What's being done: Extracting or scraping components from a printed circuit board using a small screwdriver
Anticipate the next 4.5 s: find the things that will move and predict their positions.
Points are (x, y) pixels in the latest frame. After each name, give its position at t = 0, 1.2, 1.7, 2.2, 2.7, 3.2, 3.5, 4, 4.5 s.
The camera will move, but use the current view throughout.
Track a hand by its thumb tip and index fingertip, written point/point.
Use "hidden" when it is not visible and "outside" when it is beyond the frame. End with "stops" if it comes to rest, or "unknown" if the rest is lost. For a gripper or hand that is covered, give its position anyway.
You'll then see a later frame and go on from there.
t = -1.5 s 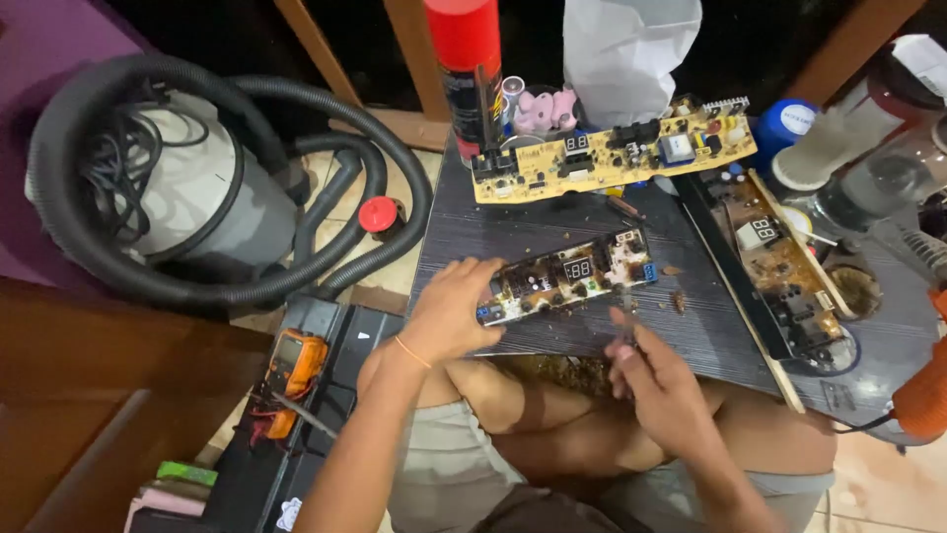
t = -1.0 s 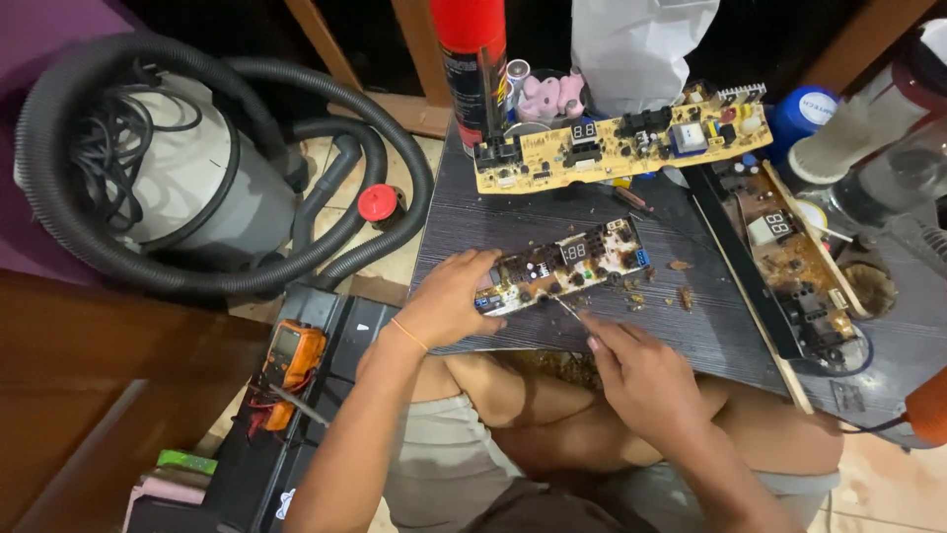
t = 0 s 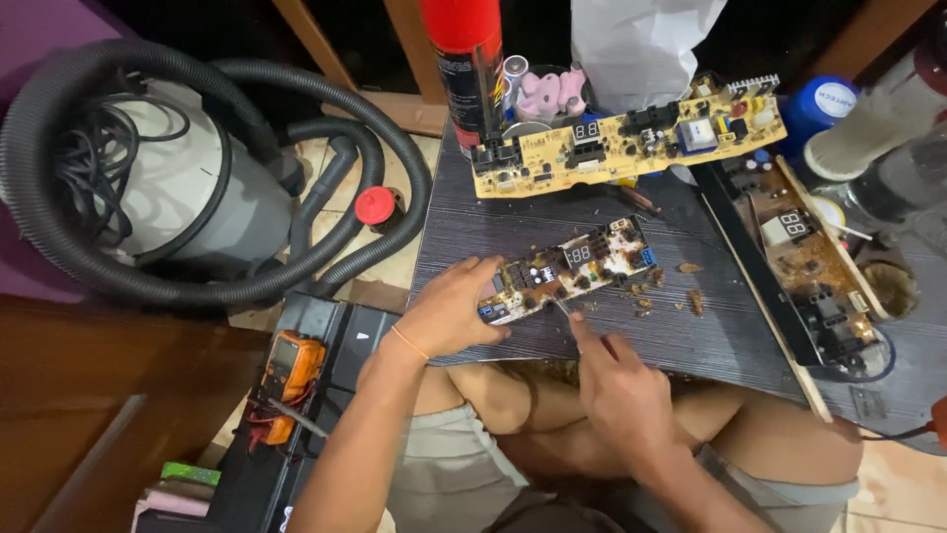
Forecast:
right hand: (587, 357)/(579, 314) (603, 357)/(582, 319) (593, 367)/(575, 318) (585, 347)/(575, 317) (587, 344)/(575, 315) (589, 345)/(576, 316) (592, 336)/(576, 316) stops

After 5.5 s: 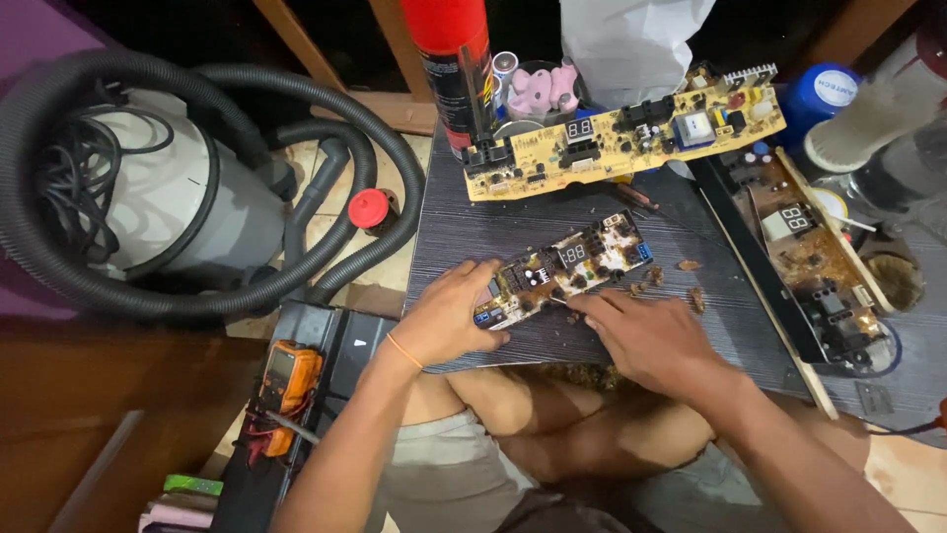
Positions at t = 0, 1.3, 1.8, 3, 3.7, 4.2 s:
small brown and white circuit board with digit display: (562, 272) (593, 311) stops
small metal screwdriver: (564, 302) (593, 347) (587, 340) (601, 349) (602, 345) hidden
left hand: (507, 342)/(500, 262) (524, 377)/(525, 294) (530, 371)/(532, 288) stops
right hand: (592, 321)/(572, 303) (622, 372)/(601, 345) (624, 371)/(595, 345) (630, 389)/(611, 356) (627, 386)/(612, 350) (626, 389)/(576, 327)

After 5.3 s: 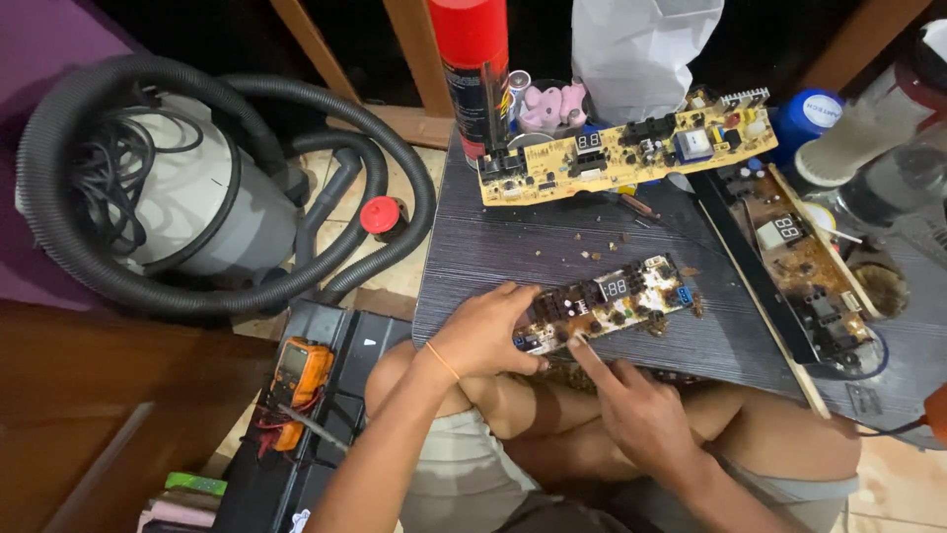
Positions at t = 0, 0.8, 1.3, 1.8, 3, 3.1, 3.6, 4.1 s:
small brown and white circuit board with digit display: (602, 303) (604, 304) (603, 303) (602, 304) (565, 261) stops
small metal screwdriver: hidden (598, 339) (594, 335) (602, 339) (589, 265) stops
left hand: (540, 367)/(540, 288) (542, 368)/(541, 290) (545, 368)/(542, 288) (545, 367)/(541, 286) (514, 310)/(509, 241) (515, 307)/(508, 240) (529, 307)/(509, 241) (527, 307)/(510, 240)
right hand: (610, 384)/(577, 345) (620, 374)/(605, 333) (611, 369)/(601, 334) (622, 372)/(615, 338) (623, 273)/(611, 277) (624, 264)/(606, 266) (624, 267)/(596, 264) (596, 266)/(593, 266)

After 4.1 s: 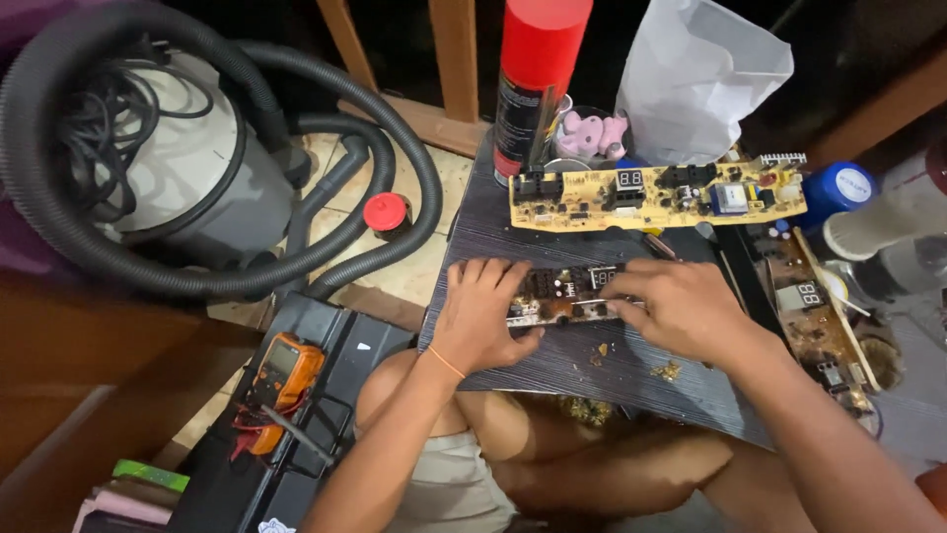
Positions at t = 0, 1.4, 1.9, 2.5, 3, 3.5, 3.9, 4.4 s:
small metal screwdriver: (601, 301) (590, 301) (593, 301) (583, 300) (590, 310) (603, 300) (593, 317) (580, 319)
right hand: (614, 305)/(610, 304) (610, 310)/(575, 310) (617, 308)/(578, 313) (593, 309)/(538, 306) (588, 326)/(586, 317) (601, 320)/(606, 309) (617, 333)/(585, 305) (610, 334)/(591, 321)

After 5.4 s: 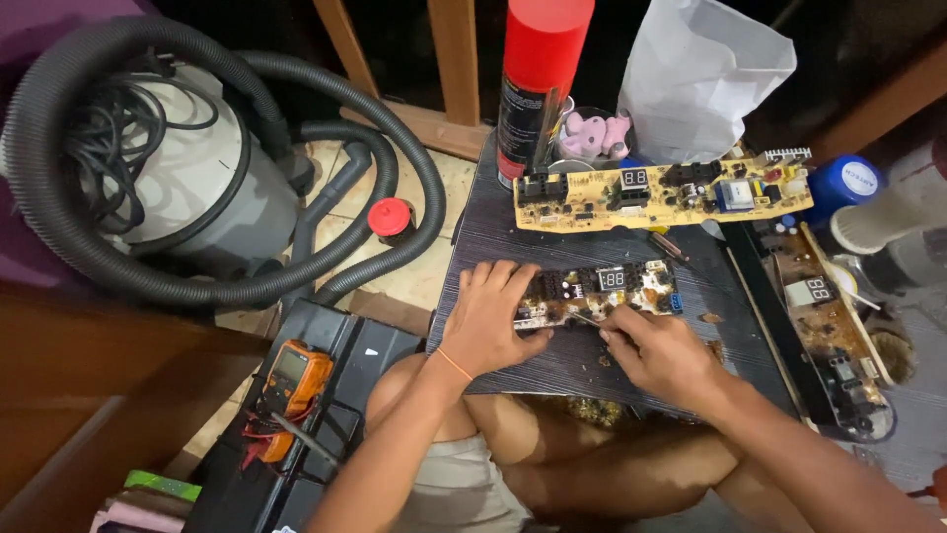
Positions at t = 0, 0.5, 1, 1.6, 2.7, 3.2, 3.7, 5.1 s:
small metal screwdriver: (596, 324) (598, 325) (593, 323) hidden (587, 323) hidden hidden (706, 283)
right hand: (611, 339)/(612, 335) (613, 342)/(614, 341) (607, 340)/(606, 337) (599, 329)/(570, 311) (594, 326)/(573, 304) (601, 325)/(578, 309) (597, 334)/(572, 309) (706, 304)/(713, 254)

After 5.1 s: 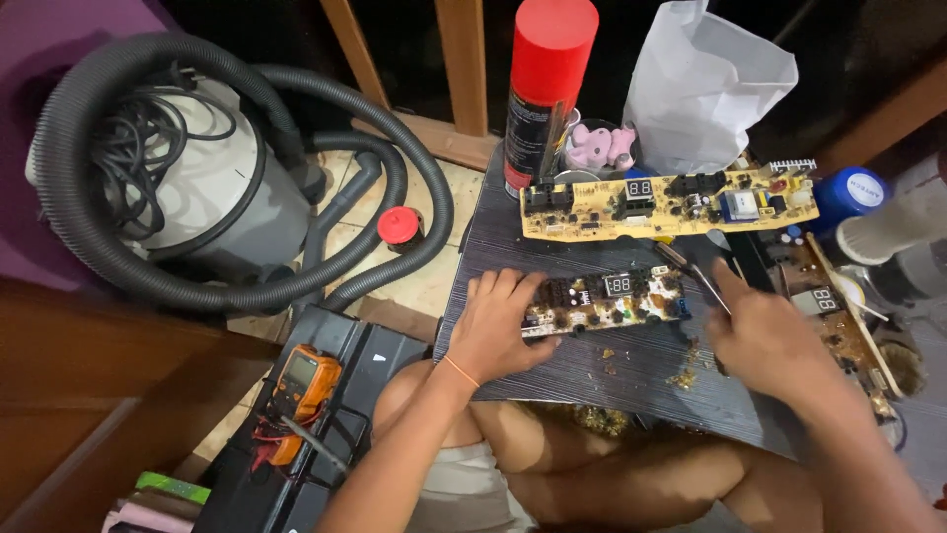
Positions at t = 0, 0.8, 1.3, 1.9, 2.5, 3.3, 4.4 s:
small metal screwdriver: (712, 292) (593, 326) (583, 327) (581, 331) stops
right hand: (712, 313)/(719, 263) (626, 342)/(605, 335) (620, 330)/(604, 334) (620, 352)/(604, 353) (612, 385)/(594, 342) (612, 370)/(603, 360) (615, 363)/(603, 359)

